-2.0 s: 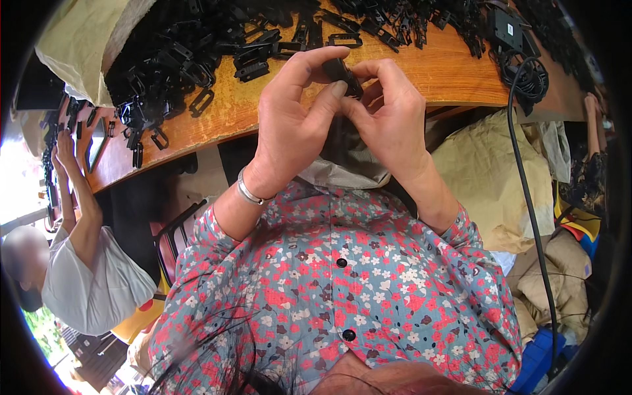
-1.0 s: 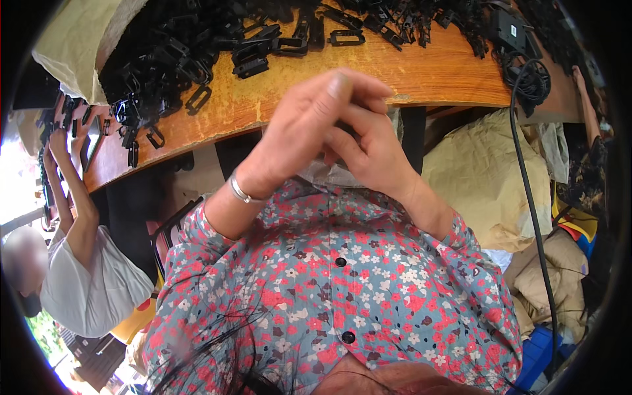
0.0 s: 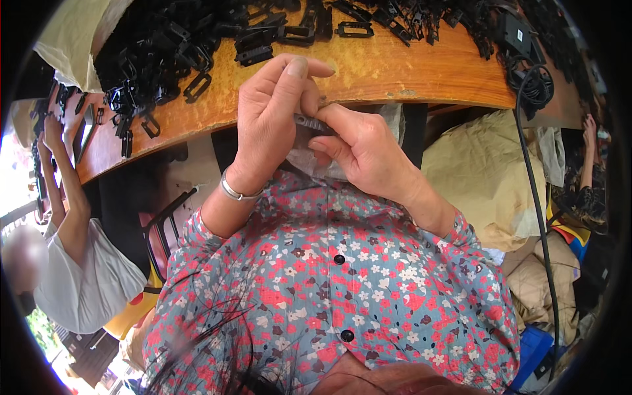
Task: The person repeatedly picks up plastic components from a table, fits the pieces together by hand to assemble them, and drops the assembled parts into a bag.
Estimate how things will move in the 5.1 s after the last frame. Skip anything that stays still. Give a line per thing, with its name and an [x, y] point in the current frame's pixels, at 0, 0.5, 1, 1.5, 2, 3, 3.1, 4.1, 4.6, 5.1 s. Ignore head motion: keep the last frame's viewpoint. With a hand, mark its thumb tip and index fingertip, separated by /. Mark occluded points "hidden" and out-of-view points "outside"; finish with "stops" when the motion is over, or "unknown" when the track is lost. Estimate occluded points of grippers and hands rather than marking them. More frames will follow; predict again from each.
black plastic buckle assembly: [310, 123] [323, 159] hidden hidden hidden hidden hidden hidden hidden hidden
black plastic rectangular frame: hidden hidden hidden [301, 40] [300, 41] [320, 34] [322, 34] [347, 75] [348, 81] [347, 93]
small black plastic insert: hidden hidden hidden hidden [414, 30] [403, 44] [400, 48] [354, 79] [358, 76] [352, 90]
left hand: [299, 62]/[326, 74] [291, 79]/[306, 81] [294, 61]/[301, 42] [297, 50]/[296, 43] [297, 51]/[301, 26] [313, 34]/[316, 10] [311, 32]/[319, 11] [332, 57]/[357, 51] [328, 61]/[358, 61] [333, 62]/[360, 69]
right hand: [309, 146]/[315, 127] [332, 172]/[335, 160] [353, 155]/[351, 133] [431, 75]/[426, 67] [424, 36]/[420, 25] [403, 49]/[412, 45] [399, 53]/[409, 48] [369, 81]/[362, 68] [375, 68]/[372, 61] [368, 81]/[358, 72]

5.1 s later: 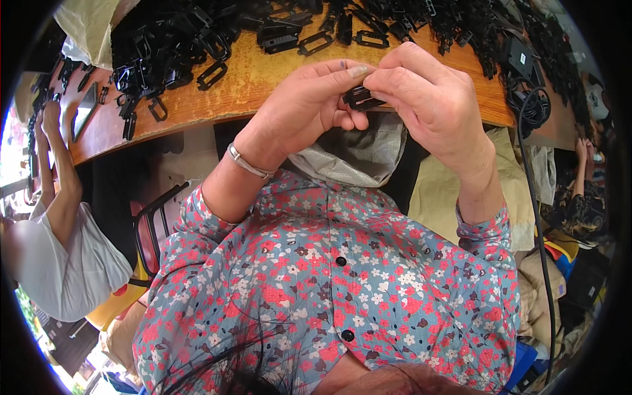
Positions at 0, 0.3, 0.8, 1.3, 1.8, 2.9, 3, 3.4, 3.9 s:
left hand: [352, 66]/[375, 76] [353, 66]/[375, 80] [361, 71]/[380, 78] [377, 93]/[383, 85] [377, 91]/[383, 86] [365, 86]/[371, 81] stops
right hand: [384, 88]/[377, 79] [376, 90]/[380, 81] [383, 89]/[391, 79] [384, 89]/[392, 85] [381, 88]/[390, 83] [375, 93]/[388, 88] stops

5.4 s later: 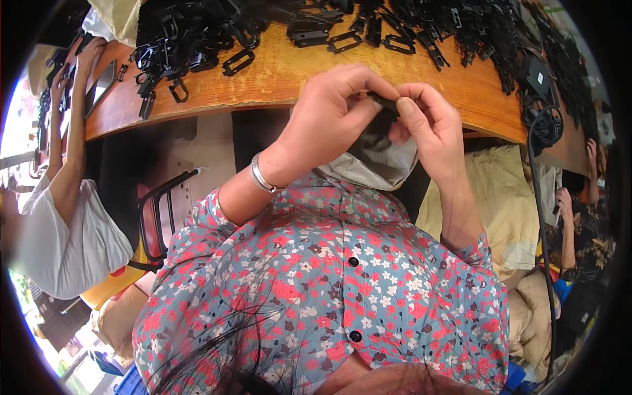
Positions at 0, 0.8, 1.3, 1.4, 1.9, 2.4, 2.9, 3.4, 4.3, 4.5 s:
black plastic rectangular frame: [383, 103] [377, 138] [376, 147] [375, 149] [398, 117] [375, 78] [374, 80] [373, 78] hidden hidden
black plastic buckle housing: hidden hidden hidden hidden [367, 35] [363, 54] [360, 59] [362, 67] [347, 110] [375, 142]
left hand: [371, 102]/[387, 97] [336, 33]/[345, 22] [357, 36]/[376, 28] [357, 38]/[374, 29] [356, 43]/[354, 36] [362, 67]/[363, 40] [357, 72]/[357, 45] [369, 85]/[367, 51] [346, 39]/[403, 80] [366, 86]/[417, 115]
right hand: [397, 102]/[392, 102] [391, 137]/[371, 131] [389, 147]/[372, 143] [389, 147]/[371, 143] [412, 123]/[391, 113] [374, 86]/[376, 67] [381, 82]/[377, 70] [365, 93]/[380, 75] [348, 120]/[340, 107] [351, 149]/[347, 130]

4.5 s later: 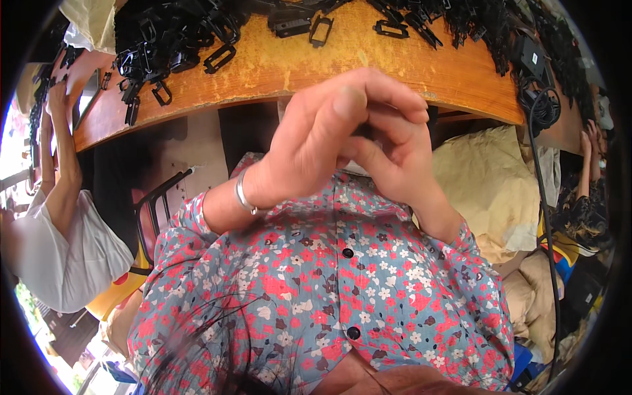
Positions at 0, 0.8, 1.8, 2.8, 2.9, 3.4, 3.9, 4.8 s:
black plastic buckle housing: [363, 130] [327, 119] [357, 128] hidden hidden hidden hidden hidden
black plastic rectangular frame: [219, 58] [219, 58] hidden [224, 58] [238, 59] [340, 68] [350, 70] [356, 70]
left hand: [348, 75]/[406, 100] [308, 52]/[333, 68] [254, 66]/[277, 73] [223, 67]/[218, 61] [234, 69]/[231, 65] [326, 79]/[329, 69] [327, 80]/[334, 67] [332, 80]/[339, 69]
right hand: [339, 140]/[334, 120] [334, 133]/[328, 122] [367, 140]/[368, 127] [407, 95]/[402, 84] [413, 71]/[409, 61] [441, 39]/[441, 33] [442, 36]/[444, 34] [439, 32]/[445, 32]

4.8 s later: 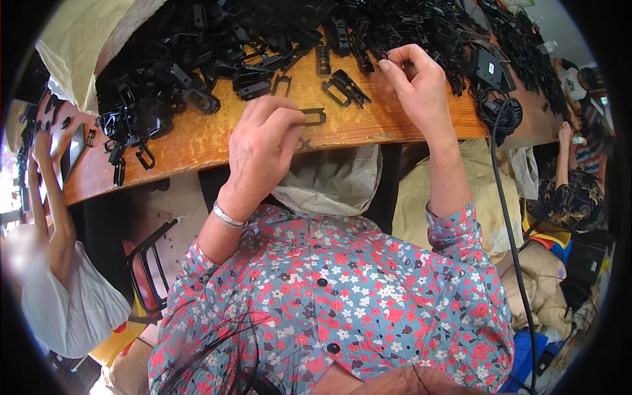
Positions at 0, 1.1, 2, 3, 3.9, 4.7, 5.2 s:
black plastic rectangular frame: [311, 117] [313, 115] [309, 115] [369, 163] [366, 179] [380, 111] [370, 109]
small black plastic insert: [383, 57] [385, 97] [318, 109] hidden hidden hidden hidden
left hand: [293, 127]/[297, 117] [302, 122]/[305, 98] [301, 123]/[309, 92] [351, 110]/[354, 99] [362, 83]/[355, 72] [357, 99]/[359, 73] [358, 113]/[358, 75]
right hand: [384, 63]/[391, 60] [393, 98]/[388, 89] [319, 106]/[325, 101] [381, 146]/[356, 152] [368, 166]/[348, 165] [385, 113]/[374, 94] [355, 121]/[368, 101]

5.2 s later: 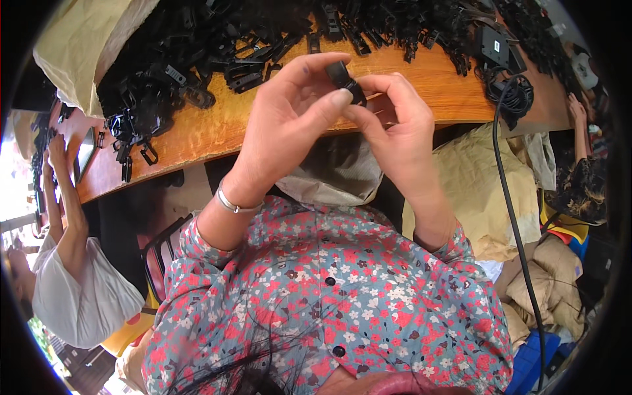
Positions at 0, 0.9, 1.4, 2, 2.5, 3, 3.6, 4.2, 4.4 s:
black plastic buckle housing: [342, 79] [315, 150] [310, 164] [309, 171] hidden hidden hidden hidden hidden
black plastic rectangular frame: hidden hidden [310, 88] [310, 88] [317, 86] [327, 90] stops
left hand: [345, 98]/[343, 59] [314, 74]/[365, 92] [286, 107]/[326, 116] [291, 119]/[307, 125] [308, 94]/[309, 85] [320, 97]/[320, 92] [318, 99]/[318, 84] [317, 100]/[321, 64] [318, 100]/[322, 62]
right hand: [346, 107]/[357, 85] [310, 156]/[305, 149] [294, 176]/[291, 165] [304, 181]/[302, 174] [347, 159]/[351, 147] [409, 53]/[420, 52] [385, 86]/[397, 84] [378, 77]/[373, 69] [377, 73]/[377, 67]

